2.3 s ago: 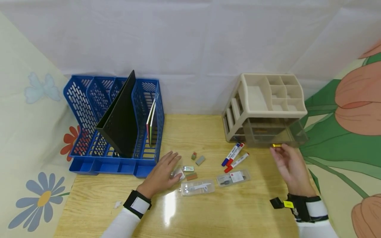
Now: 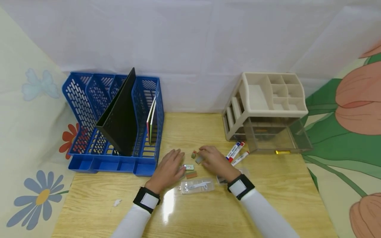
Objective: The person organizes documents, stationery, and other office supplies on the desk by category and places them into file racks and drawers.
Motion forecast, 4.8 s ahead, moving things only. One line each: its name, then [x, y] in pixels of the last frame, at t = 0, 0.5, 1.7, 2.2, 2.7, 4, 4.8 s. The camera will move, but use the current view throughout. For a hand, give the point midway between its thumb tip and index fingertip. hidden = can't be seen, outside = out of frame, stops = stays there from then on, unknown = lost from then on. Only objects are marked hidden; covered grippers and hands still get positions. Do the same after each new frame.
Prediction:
gray eraser: [199, 159] [199, 161] [237, 145] [257, 130] hidden [261, 129] [261, 129]
left hand: [192, 161] [190, 161] [199, 159] [200, 162] [200, 167] [186, 162] [187, 174]
right hand: [208, 158] [206, 162] [245, 145] [265, 132] [264, 129] [240, 140] [199, 162]

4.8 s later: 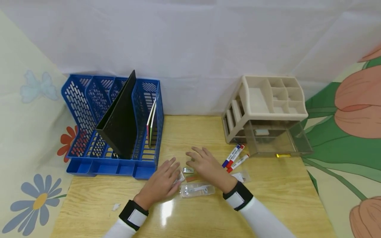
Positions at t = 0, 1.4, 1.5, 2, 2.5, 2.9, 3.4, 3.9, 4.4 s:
orange and green eraser: hidden [201, 153] [203, 153] [219, 149] [250, 139] [271, 131] [277, 132] stops
left hand: [188, 177] [189, 169] [189, 168] [195, 162] [199, 163] [196, 164] [192, 167] [187, 168] [186, 169]
right hand: [199, 165] [209, 153] [211, 152] [227, 149] [260, 140] [280, 134] [283, 133] [281, 133] [268, 139]

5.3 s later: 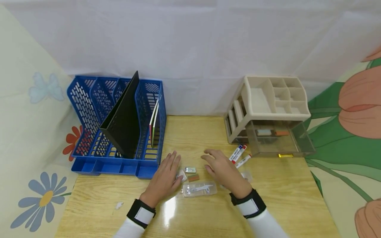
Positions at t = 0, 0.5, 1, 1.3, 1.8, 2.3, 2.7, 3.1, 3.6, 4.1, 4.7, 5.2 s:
eraser in white and green sleeve: [190, 170] [189, 170] [190, 168] [195, 162] [213, 151] [237, 140] [256, 133] [264, 138] [264, 140] [267, 142] stops
left hand: [188, 167] [189, 167] [188, 167] [188, 166] [191, 166] [196, 165] [203, 168] [204, 169] [202, 170] [199, 167] [194, 170] [188, 175]
right hand: [211, 161] [198, 169] [198, 168] [204, 163] [223, 150] [246, 140] [267, 134] [273, 139] [271, 141] [269, 139] [242, 150] [216, 162]

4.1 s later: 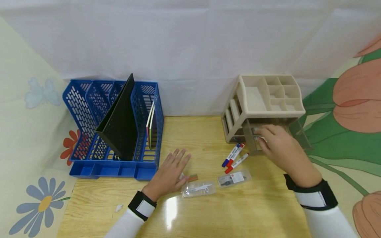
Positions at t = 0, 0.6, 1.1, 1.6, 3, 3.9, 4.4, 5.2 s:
flat orange and green eraser: [193, 178] [193, 178] [193, 178] [191, 178] [212, 154] [263, 132] [275, 136] [277, 140]
left hand: [197, 167] [192, 170] [186, 175] unknown
right hand: [265, 137] [238, 149] [214, 161] [200, 179] [223, 155] [274, 133] [282, 135] [283, 136]

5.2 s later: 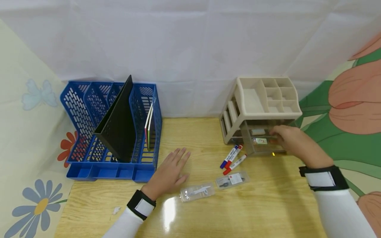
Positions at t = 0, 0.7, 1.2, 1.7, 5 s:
upper translucent drawer with gold handle: [273, 138] [273, 138] [273, 138] [273, 137] [266, 123]
left hand: [197, 164] [191, 158] [191, 161] [191, 165] [201, 173]
right hand: [280, 137] [316, 146] [299, 154] [292, 153] [274, 144]

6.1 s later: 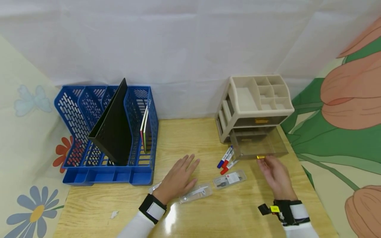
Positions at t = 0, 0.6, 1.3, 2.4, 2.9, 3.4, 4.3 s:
blue-capped whiteboard marker: [225, 157] [225, 157] [225, 157] [223, 156] [214, 158] [216, 169] [257, 152]
left hand: [206, 170] [214, 165] [228, 163] [223, 167] [214, 168] [215, 180] [206, 172]
right hand: [276, 158] [261, 163] [245, 166] [242, 168] [230, 166] [226, 168] [265, 151]

